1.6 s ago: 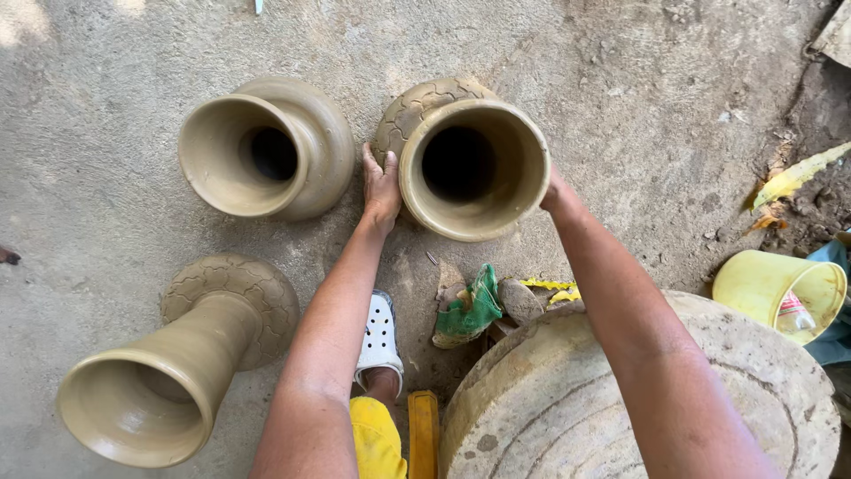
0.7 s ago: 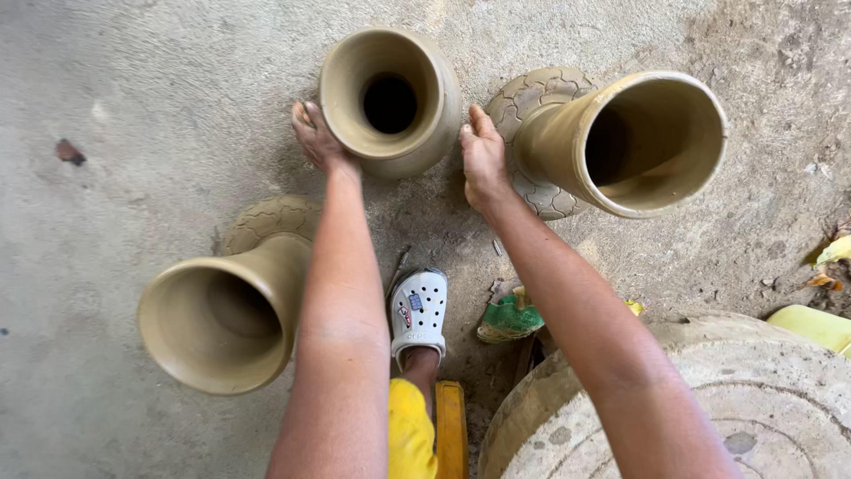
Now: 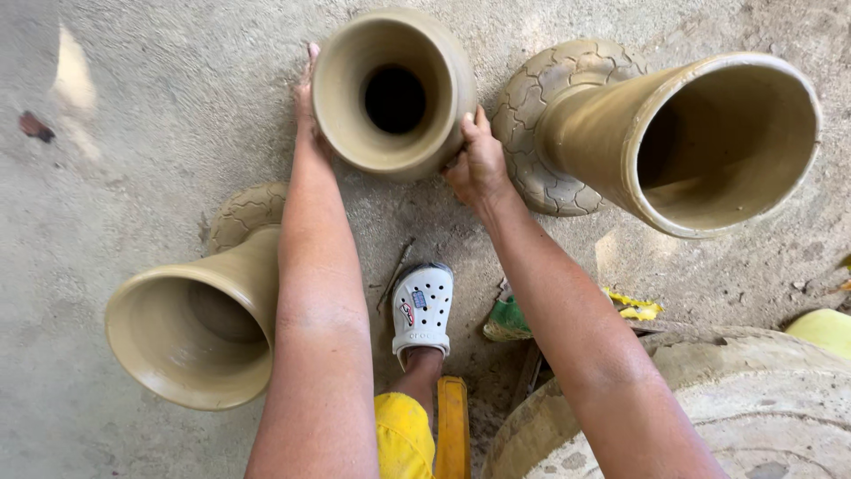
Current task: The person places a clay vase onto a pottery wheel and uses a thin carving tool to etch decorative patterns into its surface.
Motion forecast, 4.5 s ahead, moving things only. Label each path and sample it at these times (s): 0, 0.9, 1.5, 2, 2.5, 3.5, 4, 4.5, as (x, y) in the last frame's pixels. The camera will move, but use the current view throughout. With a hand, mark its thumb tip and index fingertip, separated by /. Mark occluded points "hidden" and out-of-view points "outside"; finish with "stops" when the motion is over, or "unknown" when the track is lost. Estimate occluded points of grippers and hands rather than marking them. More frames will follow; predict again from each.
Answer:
smooth clay vase with flared mouth: (394, 96) (507, 453) outside outside outside outside outside outside
left hand: (300, 43)/(314, 58) (374, 282)/(369, 305) outside outside outside/(707, 447) outside outside outside/(656, 426)
right hand: (464, 117)/(473, 99) (558, 434)/(561, 371) outside outside outside outside outside outside

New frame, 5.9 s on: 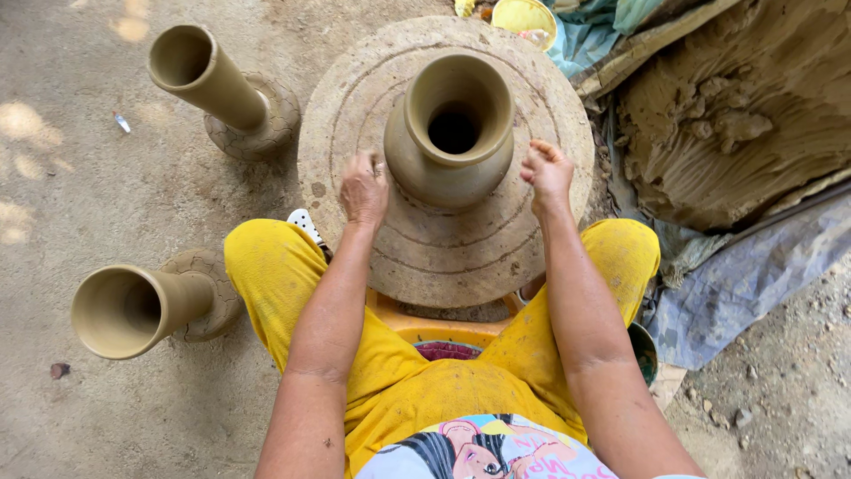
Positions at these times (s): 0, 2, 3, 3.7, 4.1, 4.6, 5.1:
clear plastic packet of tools: hidden outside outside (665, 466) outside outside outside
left hand: (380, 166)/(373, 158) (373, 253)/(368, 211) (368, 239)/(357, 194) (373, 247)/(359, 191) (349, 252)/(335, 196) (355, 254)/(341, 199) (357, 255)/(352, 211)
right hand: (527, 159)/(529, 145) (564, 457)/(560, 456) (542, 414)/(555, 408) (549, 414)/(549, 409) (562, 431)/(556, 426) (555, 451)/(566, 456) (561, 445)/(569, 443)

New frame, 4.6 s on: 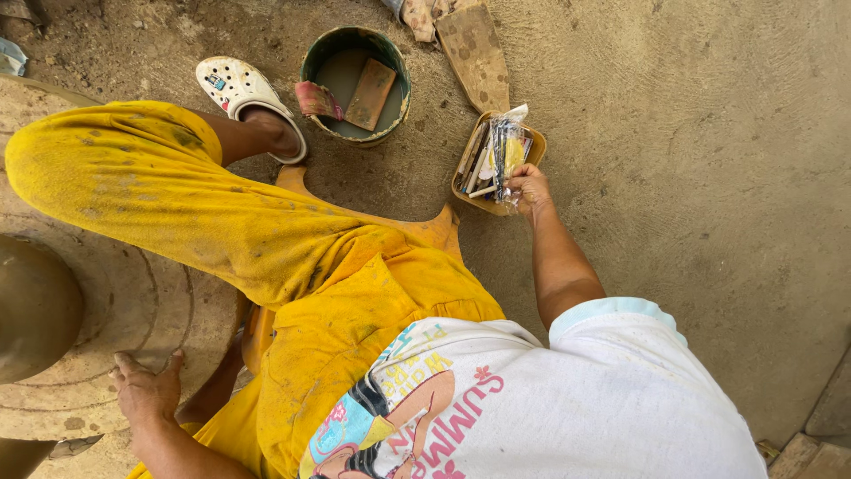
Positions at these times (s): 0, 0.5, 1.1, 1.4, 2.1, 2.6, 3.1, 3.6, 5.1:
thin carving tool: hidden hidden hidden hidden (99, 459) (99, 459) (94, 451) outside hidden
clear plastic packet of tools: (507, 157) (486, 178) hidden hidden hidden hidden hidden hidden hidden
left hand: (183, 352)/(111, 354) (183, 352)/(135, 340) outside outside outside (192, 355)/(180, 362) (206, 361)/(208, 367) outside outside
right hand: (503, 177)/(512, 168) (496, 171)/(498, 161) (463, 59)/(457, 52) unknown

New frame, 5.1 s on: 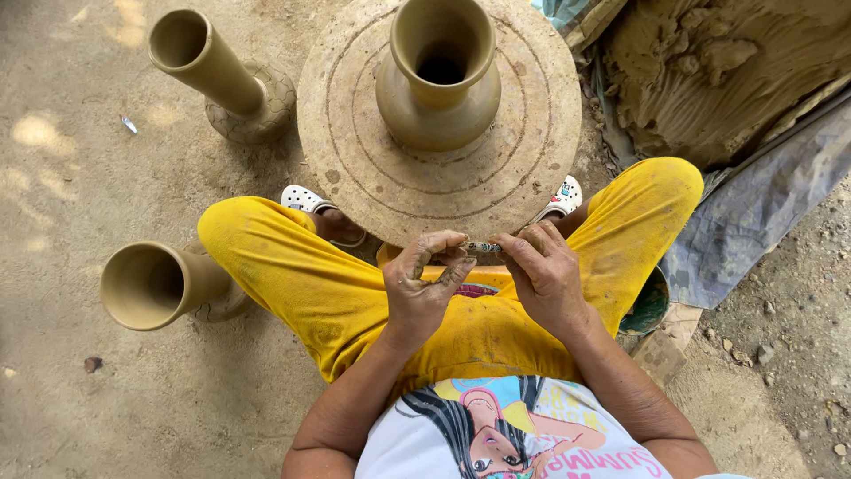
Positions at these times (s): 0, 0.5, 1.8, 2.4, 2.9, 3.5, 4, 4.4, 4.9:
round pottery wheel: (439, 113) (439, 113) (439, 113) (439, 113) (427, 152) (434, 143) stops
thin carving tool: (476, 247) (486, 228) (397, 244) (499, 149) (498, 94) (542, 48) (526, 46) (534, 40) (544, 41)
left hand: (471, 260)/(457, 237) (423, 217)/(435, 236) (443, 209)/(446, 217) (437, 247)/(424, 215) (459, 287)/(460, 255) (366, 187)/(337, 182) (355, 207)/(340, 157) (373, 225)/(352, 175) (396, 238)/(363, 189)
right hand: (500, 253)/(498, 237) (509, 244)/(506, 228) (458, 237)/(448, 226) (508, 127)/(507, 127) (493, 128)/(495, 126) (488, 123)/(494, 117) (480, 123)/(487, 116) (480, 121)/(484, 108) (482, 117)/(489, 113)

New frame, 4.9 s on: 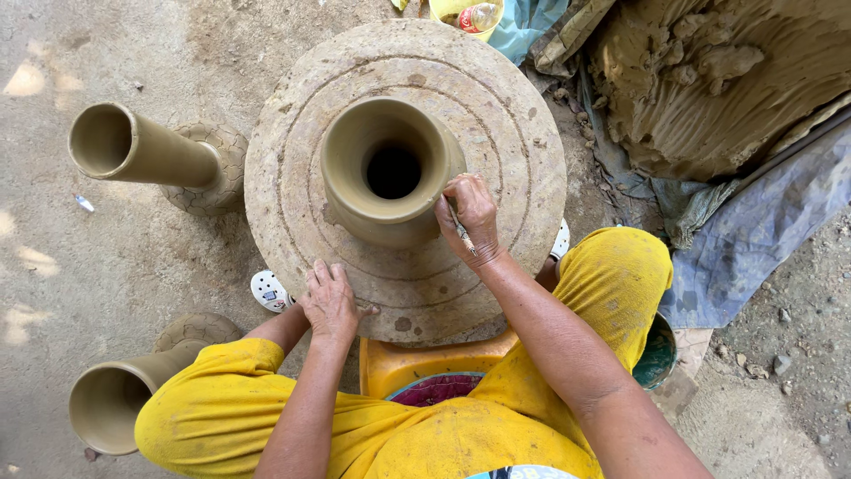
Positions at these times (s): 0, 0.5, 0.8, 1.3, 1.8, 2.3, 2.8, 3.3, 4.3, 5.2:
thin carving tool: (459, 226) (448, 222) (448, 223) (449, 222) (448, 219) (450, 216) (448, 214) (450, 214) (452, 210) (455, 209)
left hand: (376, 314)/(333, 269) (333, 299)/(299, 234) (343, 304)/(303, 243) (360, 320)/(317, 260) (373, 314)/(335, 276) (355, 297)/(310, 263) (363, 308)/(330, 262) (361, 299)/(326, 256) (379, 324)/(349, 266) (371, 311)/(339, 260)

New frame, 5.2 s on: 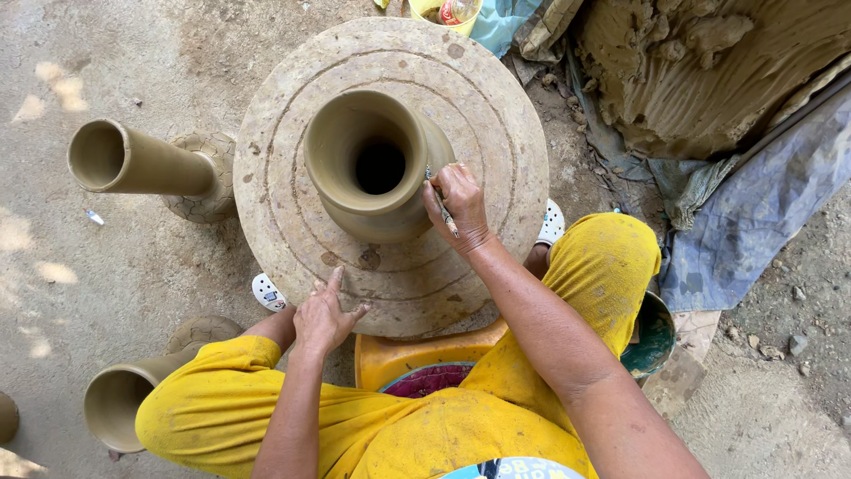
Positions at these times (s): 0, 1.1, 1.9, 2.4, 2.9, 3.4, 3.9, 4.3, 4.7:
left hand: (369, 310)/(335, 261) (355, 294)/(315, 248) (389, 319)/(364, 274) (362, 297)/(341, 268) (378, 311)/(347, 273) (396, 322)/(370, 284) (379, 314)/(348, 278) (397, 323)/(369, 289) (374, 316)/(342, 278)

